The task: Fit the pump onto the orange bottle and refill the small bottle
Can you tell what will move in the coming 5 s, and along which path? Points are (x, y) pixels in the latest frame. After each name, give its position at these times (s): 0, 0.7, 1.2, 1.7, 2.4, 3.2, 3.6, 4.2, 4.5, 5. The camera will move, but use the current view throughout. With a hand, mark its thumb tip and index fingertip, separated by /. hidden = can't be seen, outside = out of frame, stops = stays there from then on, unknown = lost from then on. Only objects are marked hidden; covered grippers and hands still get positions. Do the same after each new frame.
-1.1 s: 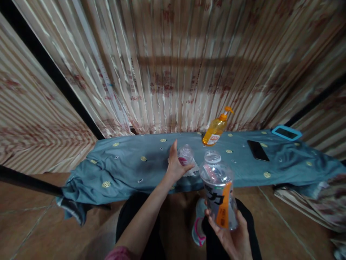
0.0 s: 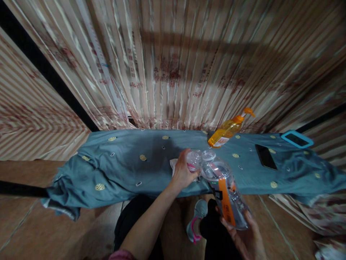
large clear plastic bottle with orange label: (225, 192) (230, 195) (236, 198) (235, 199) (233, 199) (238, 201) (239, 206) (240, 208) stops
left hand: (199, 171)/(191, 151) (199, 170)/(191, 150) (200, 170)/(192, 150) (199, 170)/(192, 150) (204, 167)/(194, 149) (205, 166)/(196, 149) (204, 165)/(196, 151) stops
right hand: (243, 208)/(233, 201) (252, 218)/(242, 207) (257, 228)/(250, 211) (257, 233)/(245, 214) (260, 239)/(244, 219) (263, 246)/(252, 219) (269, 255)/(250, 223) outside/(256, 227) outside/(260, 229) outside/(259, 237)

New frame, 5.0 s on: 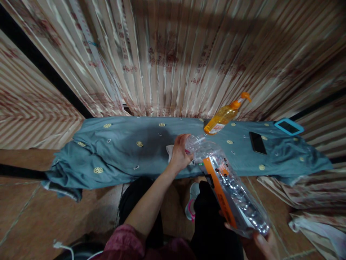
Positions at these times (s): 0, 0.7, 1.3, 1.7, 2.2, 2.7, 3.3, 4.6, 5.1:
large clear plastic bottle with orange label: (230, 186) (233, 188) (234, 189) (235, 189) (237, 189) stops
right hand: (253, 226)/(242, 207) (254, 226)/(248, 200) (253, 225)/(251, 202) (254, 228)/(254, 203) (256, 227)/(253, 205) (257, 228)/(255, 203) (258, 225)/(256, 200) (260, 224)/(256, 201) (260, 225)/(256, 206)

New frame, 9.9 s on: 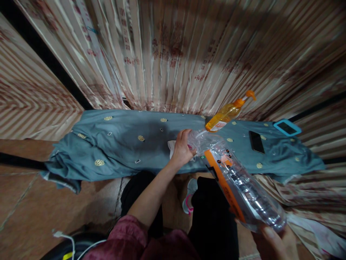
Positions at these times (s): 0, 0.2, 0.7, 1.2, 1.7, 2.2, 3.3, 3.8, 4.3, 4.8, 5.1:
right hand: (259, 217)/(255, 202) (259, 217)/(254, 201) (260, 217)/(255, 201) (259, 217)/(256, 202) (258, 216)/(253, 196) (256, 222)/(248, 196) (254, 227)/(254, 200) (252, 224)/(252, 201) (251, 225)/(252, 205) (253, 225)/(253, 205) (255, 227)/(254, 207)

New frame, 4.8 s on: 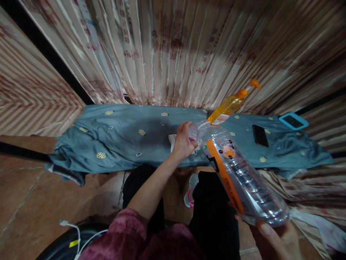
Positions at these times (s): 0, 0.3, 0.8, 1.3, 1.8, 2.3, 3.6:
right hand: (254, 214)/(255, 196) (256, 216)/(256, 198) (256, 216)/(257, 195) (256, 216)/(260, 192) (256, 216)/(261, 192) (256, 216)/(262, 191) (257, 214)/(259, 192)

